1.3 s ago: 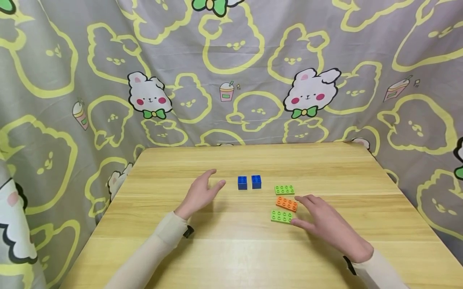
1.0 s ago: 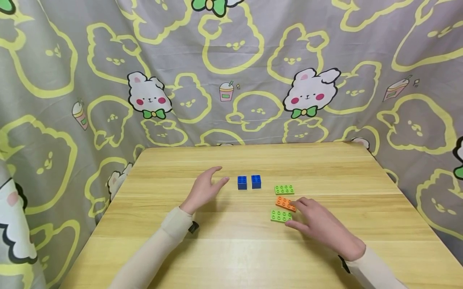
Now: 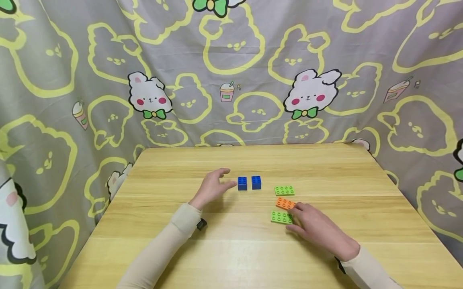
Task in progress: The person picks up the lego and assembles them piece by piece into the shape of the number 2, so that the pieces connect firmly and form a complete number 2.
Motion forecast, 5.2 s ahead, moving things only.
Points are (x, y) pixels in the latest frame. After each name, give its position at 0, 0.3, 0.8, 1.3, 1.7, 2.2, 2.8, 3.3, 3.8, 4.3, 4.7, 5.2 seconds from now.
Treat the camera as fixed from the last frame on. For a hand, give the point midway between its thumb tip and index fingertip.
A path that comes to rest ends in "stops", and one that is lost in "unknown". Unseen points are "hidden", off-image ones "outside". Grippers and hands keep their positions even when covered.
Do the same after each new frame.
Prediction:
blue square lego brick: (242, 184) (242, 184) (242, 184) (242, 184) (242, 184) (242, 184) (242, 184) (242, 186) (242, 189) (243, 192) (245, 195) (252, 199)
green flat lego plate: (281, 218) (281, 218) (281, 218) (281, 218) (281, 218) (280, 217) (279, 217) (279, 218) (278, 218) (273, 217) (269, 218) (266, 217)
left hand: (233, 177) (234, 177) (236, 180) (237, 181) (239, 182) (240, 180) (242, 183) (241, 187) (241, 188) (242, 192) (245, 194) (251, 199)
right hand: (288, 223) (288, 224) (287, 223) (283, 221) (282, 221) (282, 222) (282, 222) (282, 222) (281, 221) (276, 220) (272, 221) (268, 221)

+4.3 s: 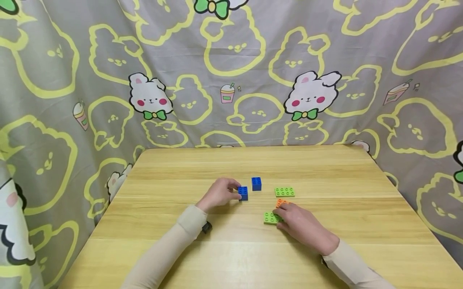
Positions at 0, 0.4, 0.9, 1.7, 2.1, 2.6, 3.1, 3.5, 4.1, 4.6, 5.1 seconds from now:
blue square lego brick: (243, 193) (246, 196) (253, 200) (253, 204) (255, 206) (256, 209) stops
green flat lego plate: (273, 218) (270, 219) (266, 219) (262, 218) (262, 219) stops
left hand: (242, 193) (246, 195) (252, 201) (253, 204) (254, 206) (256, 210) (257, 212) stops
right hand: (277, 222) (272, 222) (269, 223) (265, 220) (267, 210) (262, 212) stops

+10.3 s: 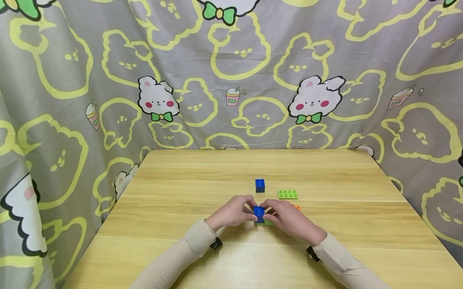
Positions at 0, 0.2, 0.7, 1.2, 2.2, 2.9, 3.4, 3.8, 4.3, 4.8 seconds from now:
right hand: (261, 215) (262, 214) (262, 214) (262, 215) (262, 215) (262, 215) (262, 214) (271, 208) (289, 200) (293, 205)

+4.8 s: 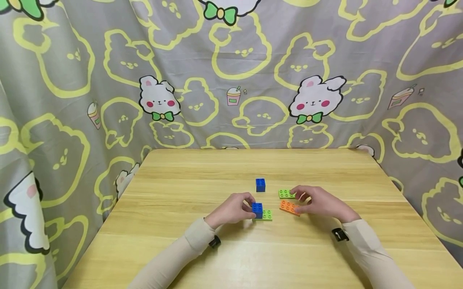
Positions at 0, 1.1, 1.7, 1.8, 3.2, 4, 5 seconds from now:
orange flat lego plate: (290, 208) (291, 207) (288, 205) (287, 205) (271, 204) (266, 203) (267, 205)
right hand: (294, 204) (290, 209) (287, 206) (286, 206) (272, 207) stops

